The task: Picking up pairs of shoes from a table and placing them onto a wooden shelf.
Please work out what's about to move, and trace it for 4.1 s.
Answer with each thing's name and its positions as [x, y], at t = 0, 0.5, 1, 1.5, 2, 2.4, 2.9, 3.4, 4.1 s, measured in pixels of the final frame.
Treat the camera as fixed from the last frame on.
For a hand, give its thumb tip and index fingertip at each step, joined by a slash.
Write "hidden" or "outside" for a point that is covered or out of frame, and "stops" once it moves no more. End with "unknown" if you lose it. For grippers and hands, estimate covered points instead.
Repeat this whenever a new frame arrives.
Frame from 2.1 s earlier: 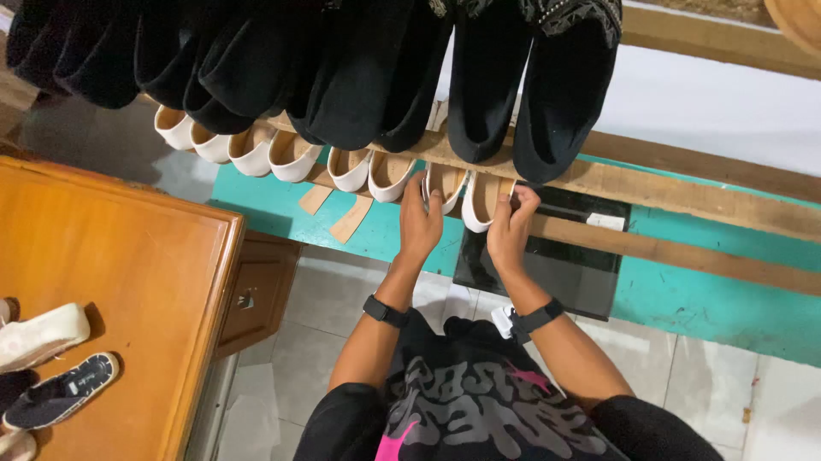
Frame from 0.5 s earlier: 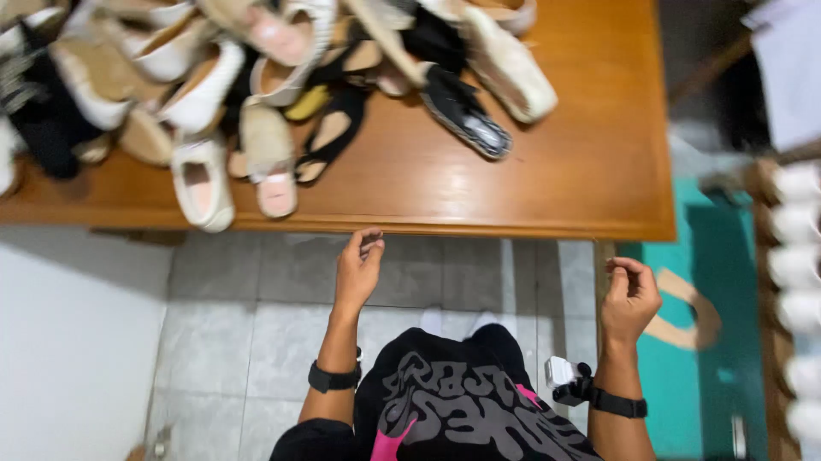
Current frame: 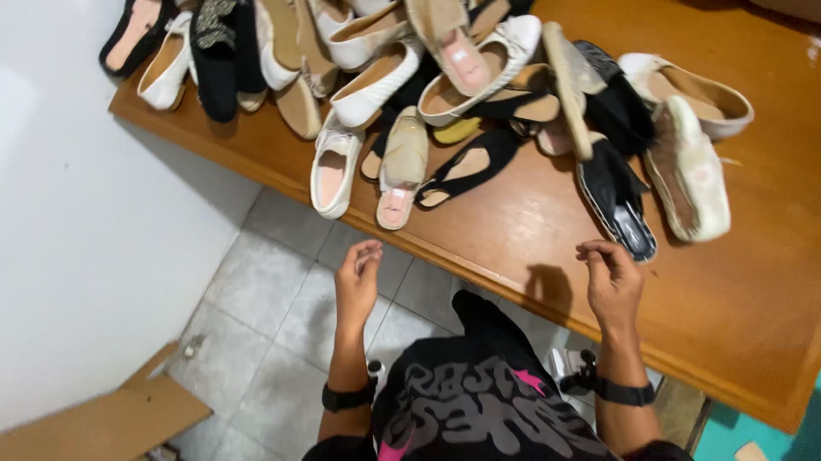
black loafer with gold pattern: [216, 58] [216, 58] [210, 33] [227, 44] [207, 51] [213, 42] [226, 16] [247, 15] [305, 24]
black loafer with gold pattern: [248, 45] [248, 45] [248, 45] [248, 45] [289, 12] [293, 16] [277, 2] [299, 11] [362, 41]
left hand: [376, 253]/[376, 244] [341, 161]/[342, 156] [245, 105]/[231, 94] [230, 93]/[228, 88] [214, 97]/[217, 95] [219, 92]/[220, 86] [243, 83]/[237, 69] [267, 87]/[259, 69] [310, 110]/[301, 71]
right hand: [593, 251]/[587, 247] [504, 153]/[497, 152] [449, 110]/[446, 108] [286, 54]/[283, 51] [287, 91]/[287, 65] [307, 65]/[311, 59] [302, 61]/[305, 18] [297, 82]/[314, 18] [326, 114]/[376, 63]

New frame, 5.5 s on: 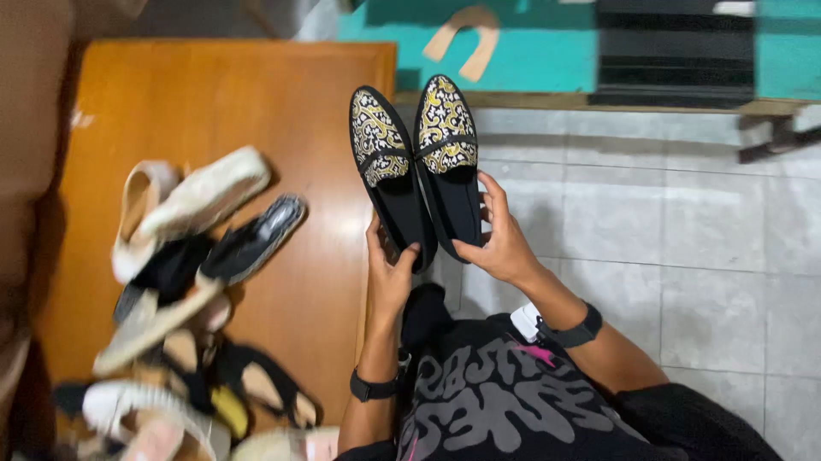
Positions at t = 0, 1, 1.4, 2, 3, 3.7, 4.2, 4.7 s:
black loafer with gold pattern: [389, 173] [783, 63] outside outside outside outside outside hidden
black loafer with gold pattern: [449, 160] outside outside outside outside outside outside hidden
left hand: [415, 245]/[383, 209] [713, 134]/[704, 95] [787, 44]/[779, 4] outside outside outside outside [512, 182]/[498, 176]
right hand: [455, 244]/[483, 172] [774, 159]/outside outside outside outside outside unknown

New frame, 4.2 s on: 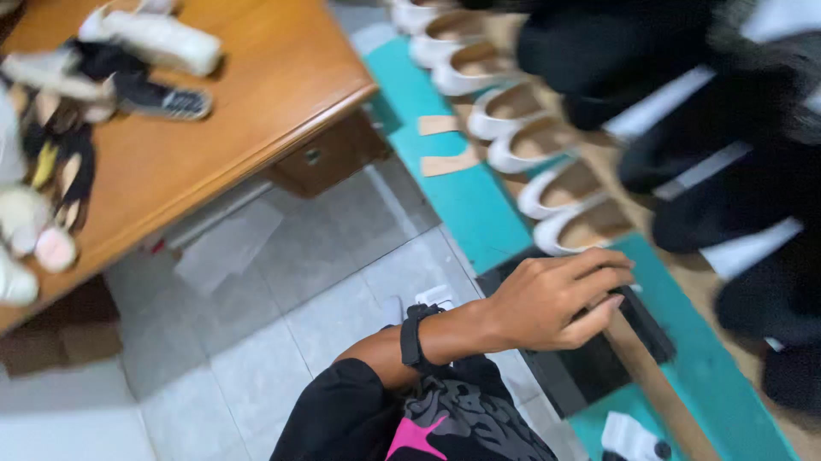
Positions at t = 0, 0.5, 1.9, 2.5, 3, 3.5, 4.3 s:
left hand: [610, 300]/[624, 274] [66, 308]/[62, 296] outside outside outside outside outside

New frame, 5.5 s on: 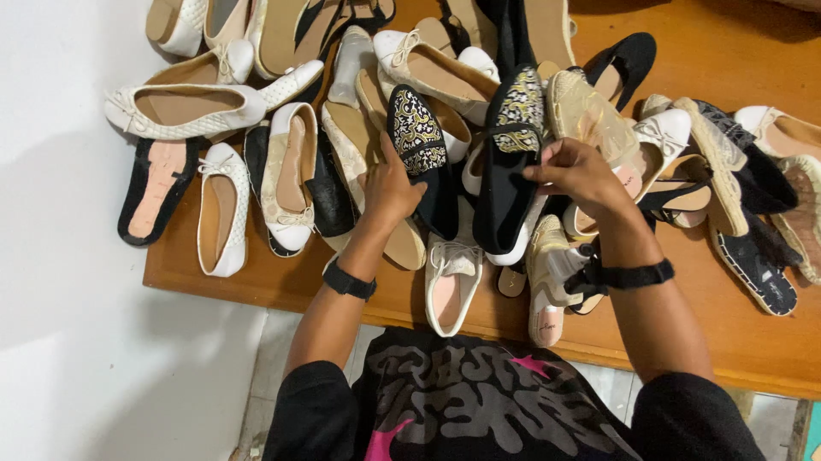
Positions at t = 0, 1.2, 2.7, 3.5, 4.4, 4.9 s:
black loafer with gold pattern: [423, 154] [542, 180] outside outside outside outside
black loafer with gold pattern: [511, 156] [629, 200] outside outside outside outside
left hand: [422, 190]/[380, 133] [517, 199]/[512, 153] outside outside outside outside
right hand: [532, 174]/[543, 163] [587, 258]/[596, 229] outside outside outside outside

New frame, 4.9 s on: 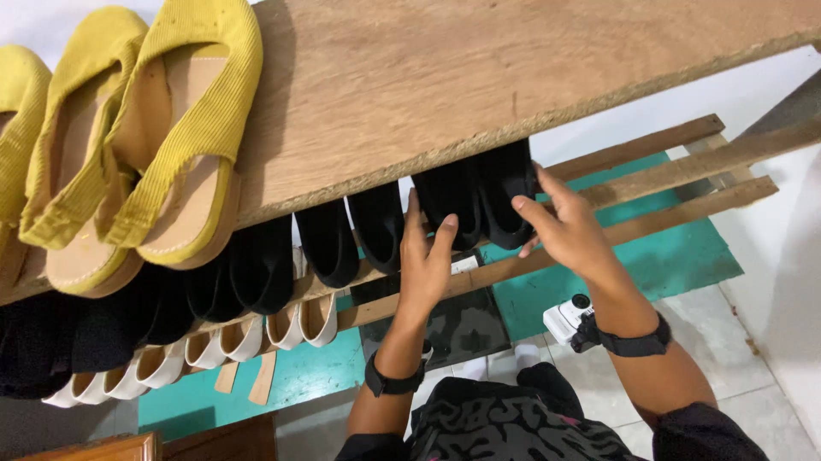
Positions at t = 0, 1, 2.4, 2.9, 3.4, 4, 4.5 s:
black loafer with gold pattern: [449, 205] [441, 168] [433, 283] hidden hidden hidden hidden
black loafer with gold pattern: [508, 192] [488, 154] [492, 300] hidden hidden hidden hidden
left hand: [452, 217]/[414, 188] [431, 177]/[403, 159] [426, 393]/[403, 373] outside outside outside outside
right hand: [518, 200]/[520, 159] [492, 172]/[497, 145] unknown

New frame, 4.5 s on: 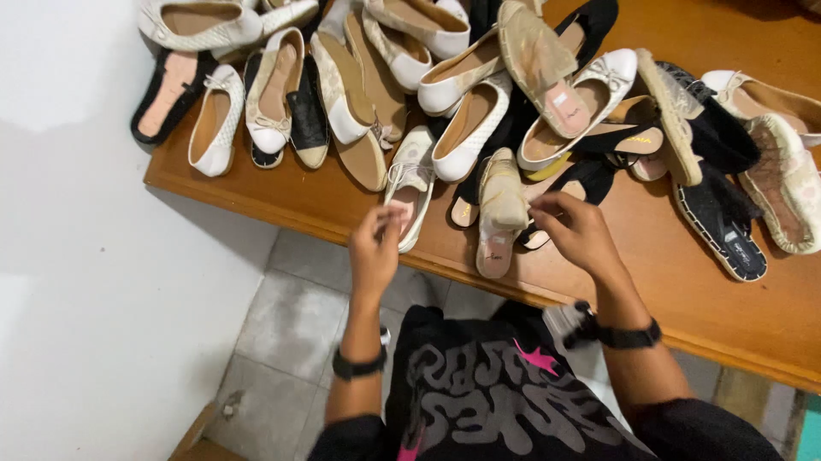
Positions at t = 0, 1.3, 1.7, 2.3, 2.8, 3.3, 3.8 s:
cream flat with white toe cap: [462, 73] [445, 104] [384, 96] [396, 104] [409, 108] [407, 106] [401, 120]
white quilted flat with bow: [470, 128] [482, 168] [467, 185] [471, 199] [488, 188] [526, 212] [577, 222]
left hand: [397, 217]/[401, 212] [412, 129]/[402, 114] [326, 124]/[323, 102] [337, 118]/[331, 96] [385, 160]/[372, 123] [387, 137]/[377, 103] [491, 193]/[508, 160]
right hand: [535, 213]/[534, 204] [498, 173]/[516, 162] [491, 203]/[503, 186] [491, 237]/[505, 212] [487, 227]/[510, 218] [517, 247]/[537, 243] [565, 257]/[580, 253]

